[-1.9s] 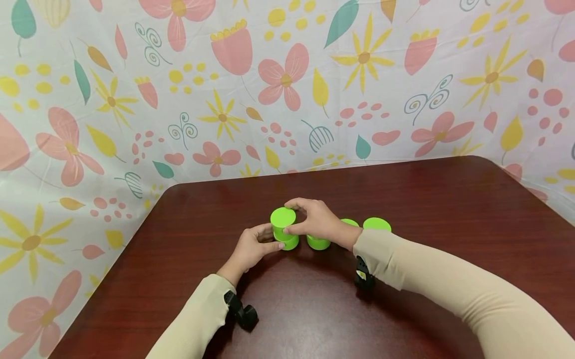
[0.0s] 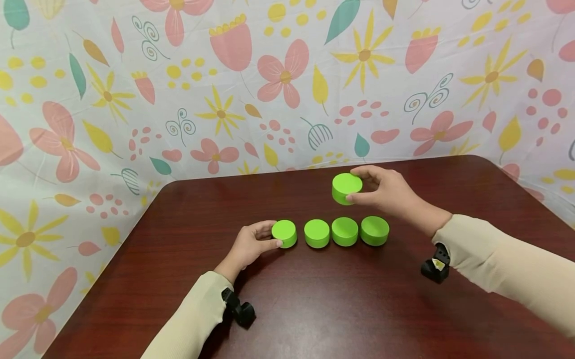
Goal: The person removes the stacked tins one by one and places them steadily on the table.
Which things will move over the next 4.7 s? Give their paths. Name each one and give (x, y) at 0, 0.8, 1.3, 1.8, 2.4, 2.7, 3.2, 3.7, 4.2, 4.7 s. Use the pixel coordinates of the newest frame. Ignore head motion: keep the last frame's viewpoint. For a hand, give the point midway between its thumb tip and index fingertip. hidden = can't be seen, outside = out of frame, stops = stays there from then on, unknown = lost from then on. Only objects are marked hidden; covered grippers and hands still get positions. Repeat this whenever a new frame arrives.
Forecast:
round lime green tin: (347, 188) (373, 190) (395, 188) (409, 201) (408, 218) (408, 224) (405, 229) stops
right hand: (358, 186) (385, 186) (408, 185) (422, 199) (420, 215) (419, 221) (416, 225) stops

